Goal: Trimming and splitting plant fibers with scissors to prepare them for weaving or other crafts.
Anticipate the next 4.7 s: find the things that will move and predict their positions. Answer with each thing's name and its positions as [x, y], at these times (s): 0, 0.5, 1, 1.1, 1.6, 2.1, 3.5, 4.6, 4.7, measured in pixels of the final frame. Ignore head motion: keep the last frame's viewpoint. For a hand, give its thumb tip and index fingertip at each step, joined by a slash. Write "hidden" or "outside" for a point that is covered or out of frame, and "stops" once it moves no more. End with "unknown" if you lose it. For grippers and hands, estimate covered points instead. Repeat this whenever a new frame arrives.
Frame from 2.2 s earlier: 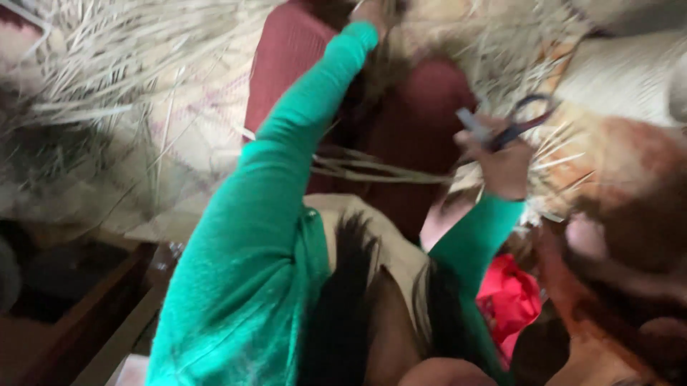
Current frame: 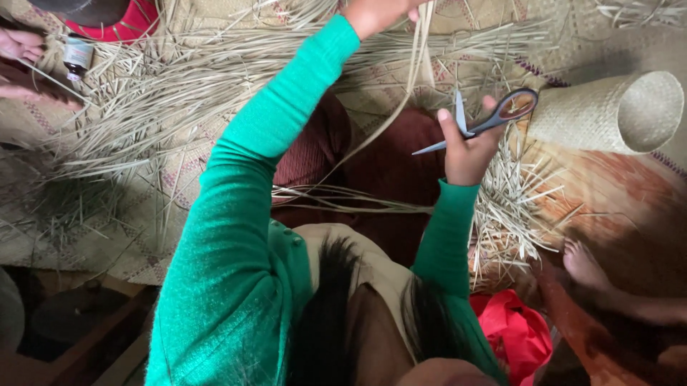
scissors with dark handles: [481, 125] [391, 134] [432, 179] [435, 158] [379, 145] [392, 147] [404, 137] [385, 152] [388, 153]
pale plant fiber strip: hidden hidden [459, 2] [479, 54] [422, 112] [388, 130] [377, 127] [358, 137] [357, 136]
pale plant fiber strip: hidden hidden outside [426, 14] [397, 98] [373, 116] [314, 105] stops
pale plant fiber strip: hidden hidden hidden hidden [394, 100] [370, 117] hidden hidden hidden
right hand: [436, 111]/[486, 97] [370, 165]/[388, 137] [408, 184]/[417, 164] [422, 155]/[416, 148] [380, 124]/[374, 134] [392, 130]/[390, 142] [401, 127]/[391, 147] [385, 142]/[380, 159] [390, 142]/[385, 161]

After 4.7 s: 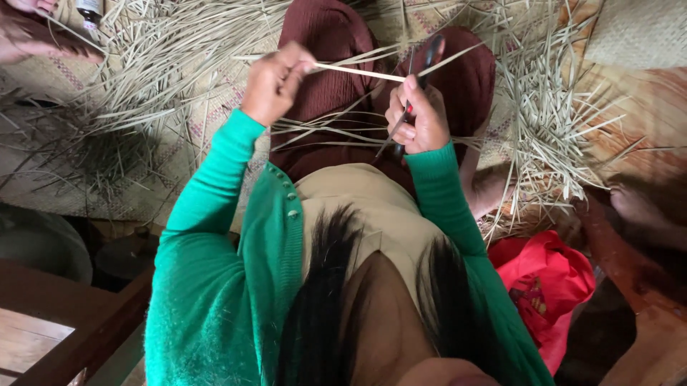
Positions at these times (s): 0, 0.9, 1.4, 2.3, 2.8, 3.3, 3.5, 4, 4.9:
scissors with dark handles: [411, 94] [389, 94] [460, 71] [383, 75] [520, 93] [399, 83] [383, 82] [378, 85] [393, 88]
pale plant fiber strip: [374, 74] [405, 67] [356, 64] [395, 58] [408, 128] hidden hidden hidden hidden
pale plant fiber strip: [360, 57] [360, 57] [360, 57] [360, 57] [360, 57] [293, 73] [253, 117] [385, 63] [381, 80]
left hand: [303, 69]/[311, 68] [362, 94]/[370, 97] [280, 56]/[285, 47] [352, 73]/[360, 71] [237, 4]/outside outside outside [345, 86]/[361, 78] [352, 85]/[361, 55]
right hand: [414, 80]/[408, 105] [382, 93]/[382, 112] [477, 73]/[458, 103] [374, 64]/[376, 90] [470, 47]/[448, 79] [406, 59]/[394, 87] [387, 68]/[378, 92] [372, 75]/[369, 95] [386, 80]/[386, 101]

